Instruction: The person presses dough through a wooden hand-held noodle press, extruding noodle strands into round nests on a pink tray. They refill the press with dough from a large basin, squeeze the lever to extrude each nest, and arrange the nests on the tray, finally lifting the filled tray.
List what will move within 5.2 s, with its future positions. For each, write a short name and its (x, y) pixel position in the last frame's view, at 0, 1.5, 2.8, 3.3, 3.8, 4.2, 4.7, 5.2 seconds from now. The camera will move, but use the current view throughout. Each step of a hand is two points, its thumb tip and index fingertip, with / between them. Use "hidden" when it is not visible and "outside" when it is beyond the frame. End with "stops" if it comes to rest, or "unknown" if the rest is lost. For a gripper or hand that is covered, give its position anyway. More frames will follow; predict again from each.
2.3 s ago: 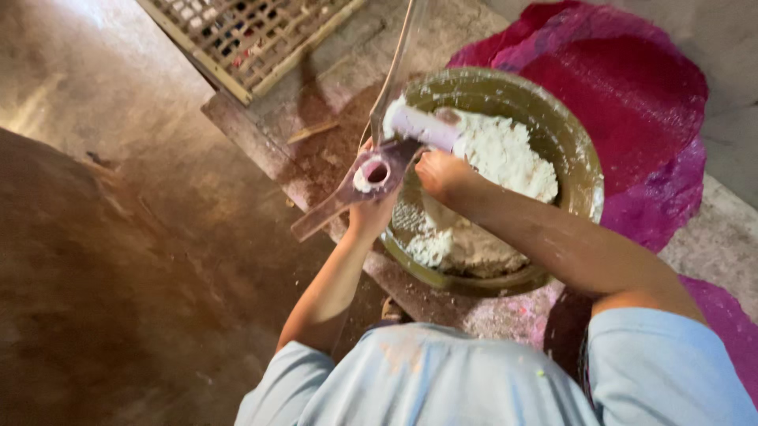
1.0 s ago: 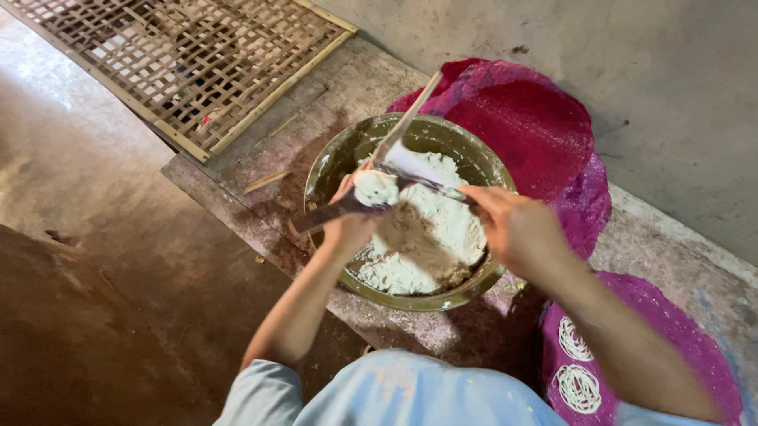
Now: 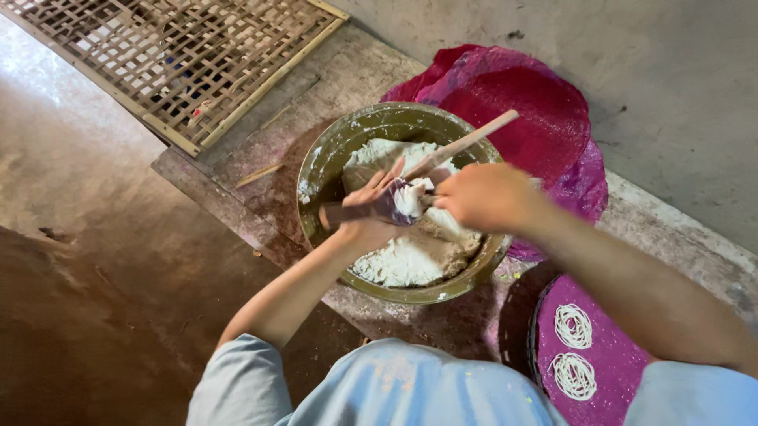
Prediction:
wooden noodle press: (405, 193) (369, 171) (425, 237) (413, 259) (653, 401) outside (659, 392) (629, 379)
thin wooden dough spatula: (436, 196) (396, 208) hidden hidden (388, 223) stops
round pink-lined tray: (610, 353) (610, 353) (610, 353) (610, 353) (621, 367) (597, 353) (581, 344) (622, 353)
left hand: (407, 216)/(403, 170) (369, 181)/(368, 153) (406, 262)/(407, 237) (412, 286)/(434, 258) (564, 285)/(567, 247) (530, 263)/(526, 253) (497, 321)/(484, 299) (572, 280)/(610, 267)
right hand: (443, 209)/(448, 211) (430, 250)/(406, 203) (479, 228)/(495, 168) (445, 311)/(460, 234) outside/(636, 415) outside outside/(638, 407) outside

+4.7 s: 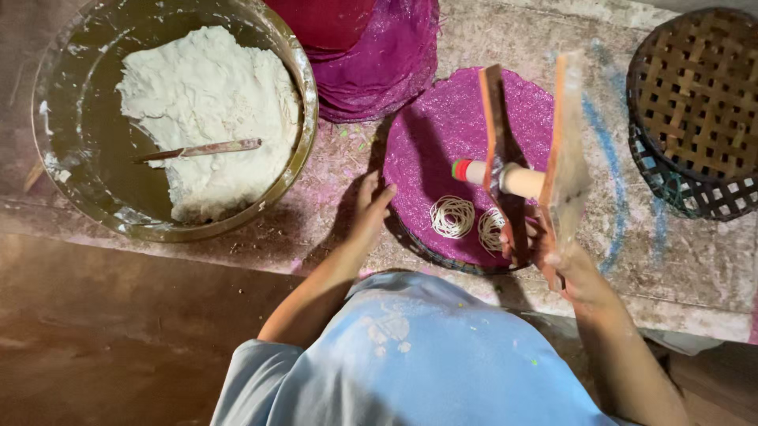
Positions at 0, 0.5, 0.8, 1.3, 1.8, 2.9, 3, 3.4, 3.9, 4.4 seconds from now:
wooden noodle press: (527, 183) (482, 189) (478, 155) (465, 142) (468, 136) (476, 129) (473, 110) (468, 101) (468, 88) (468, 83)
left hand: (395, 186)/(382, 170) (387, 121)/(423, 86) (389, 100)/(401, 74) (367, 74)/(391, 74) (382, 65)/(408, 60) (374, 43)/(419, 38) (372, 23)/(400, 35) (368, 28)/(389, 41) (371, 10)/(394, 17) (410, 72)/(431, 89)
right hand: (541, 256)/(520, 203) (538, 216)/(492, 245) (543, 175)/(519, 218) (515, 170)/(514, 214) (520, 160)/(515, 202) (535, 150)/(508, 194) (526, 129)/(514, 179) (509, 122)/(515, 162) (510, 110)/(512, 139) (505, 110)/(503, 136)

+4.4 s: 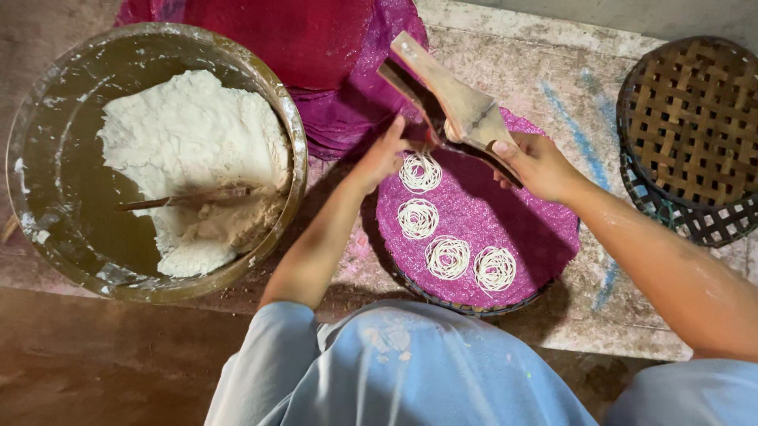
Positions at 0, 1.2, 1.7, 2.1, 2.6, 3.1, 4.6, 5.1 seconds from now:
wooden noodle press: (459, 115) (474, 105) (494, 104) (504, 89) (491, 178) (484, 169) (434, 161) (294, 368)
left hand: (401, 105)/(423, 118) (395, 19)/(419, 39) (419, 33)/(456, 42) (461, 88)/(468, 115) (396, 85)/(434, 104) (400, 97)/(419, 122) (431, 203)/(439, 156) (269, 364)/(308, 327)
right hand: (497, 143)/(496, 166) (517, 127)/(515, 159) (533, 123)/(530, 155) (536, 121)/(535, 149) (535, 190)/(526, 233) (525, 183)/(530, 204) (489, 231)/(503, 189) (345, 354)/(363, 328)

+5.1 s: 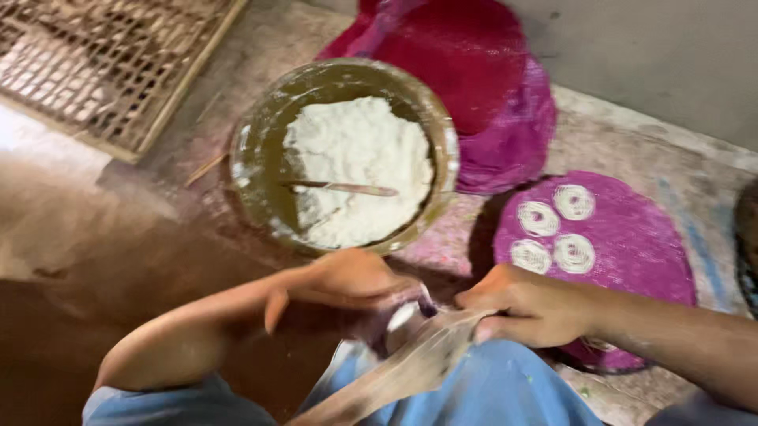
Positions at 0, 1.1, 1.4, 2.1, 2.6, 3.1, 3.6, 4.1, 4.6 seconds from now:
wooden noodle press: (412, 346) (314, 160) (297, 162) (274, 168) (267, 153) (342, 165) (309, 136) (313, 136) (331, 177)
thin wooden dough spatula: (340, 187) (366, 169) (348, 186) (370, 184) (385, 183) (357, 171) (359, 181) (387, 185) (389, 176)
left hand: (391, 335)/(425, 316) (336, 169)/(313, 140) (318, 170)/(282, 137) (294, 170)/(262, 147) (286, 159)/(255, 126) (353, 186)/(341, 147) (318, 148)/(303, 121) (315, 153)/(296, 116) (345, 200)/(341, 152)
right hand: (476, 339)/(483, 329) (358, 169)/(349, 149) (367, 175)/(339, 160) (345, 190)/(347, 191) (408, 181)/(388, 179) (381, 172)/(368, 166) (374, 199)/(357, 167) (403, 202)/(390, 183) (386, 185)/(382, 179)

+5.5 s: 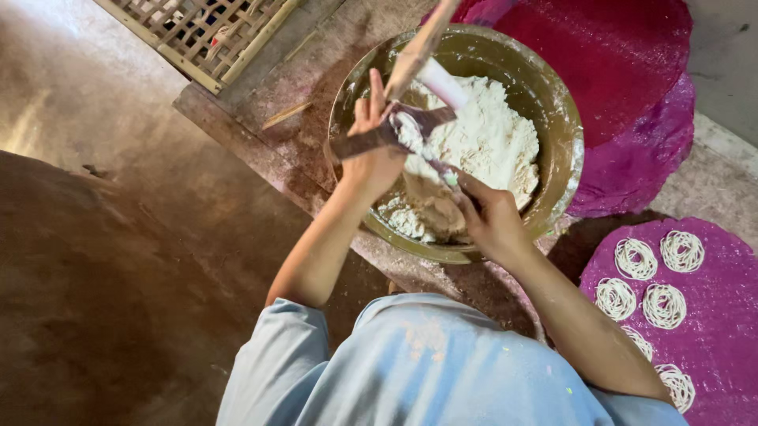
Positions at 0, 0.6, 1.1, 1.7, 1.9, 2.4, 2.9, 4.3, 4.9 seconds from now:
wooden noodle press: (403, 118) (549, 239) (601, 359) outside outside (752, 395) outside (671, 345) (672, 347)
thin wooden dough spatula: (448, 178) (407, 169) stops
round pink-lined tray: (675, 319) (675, 319) (675, 319) (629, 298) (625, 287) (628, 292) (636, 297) (676, 317) (676, 317)
left hand: (401, 136)/(390, 81) (496, 283)/(523, 257) (551, 367)/(596, 361) (544, 321)/(523, 266) (519, 275)/(531, 236) (581, 227)/(610, 210) (527, 287)/(539, 275) (622, 235)/(643, 252) (612, 261)/(621, 289)
right hand: (458, 199)/(454, 173) (684, 228)/(649, 136) (631, 413)/(688, 411) outside outside outside/(696, 423) outside/(710, 420) (717, 414)/outside (719, 415)/outside

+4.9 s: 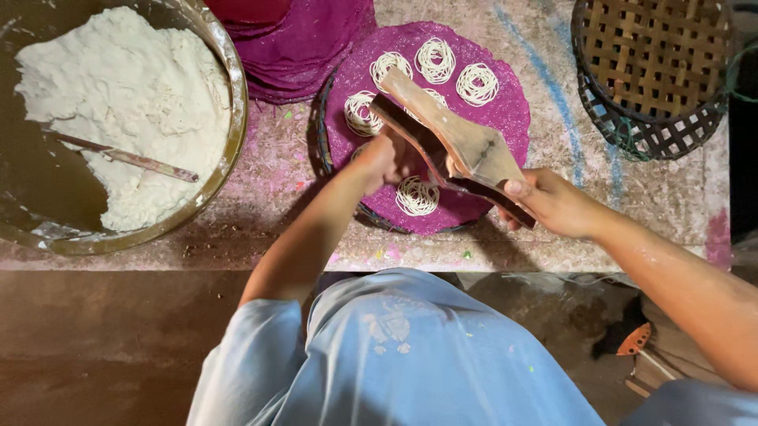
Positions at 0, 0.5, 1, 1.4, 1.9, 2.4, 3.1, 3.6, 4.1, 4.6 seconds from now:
wooden noodle press: (462, 151) (485, 137) (451, 118) (450, 112) (464, 112) (484, 107) (483, 165) (498, 157) (500, 139) (414, 199)
left hand: (391, 110)/(421, 128) (393, 171)/(397, 135) (350, 36)/(381, 57) (353, 32)/(383, 54) (376, 42)/(423, 50) (412, 130)/(414, 98) (396, 76)/(422, 106) (411, 78)/(431, 103) (456, 123)/(473, 145) (433, 221)/(460, 171)
right hand: (508, 181)/(507, 212) (533, 182)/(514, 204) (496, 146)/(495, 182) (496, 138)/(501, 177) (508, 136)/(513, 170) (524, 142)/(517, 162) (529, 184)/(531, 218) (541, 174)/(547, 207) (542, 176)/(535, 185) (474, 237)/(488, 193)

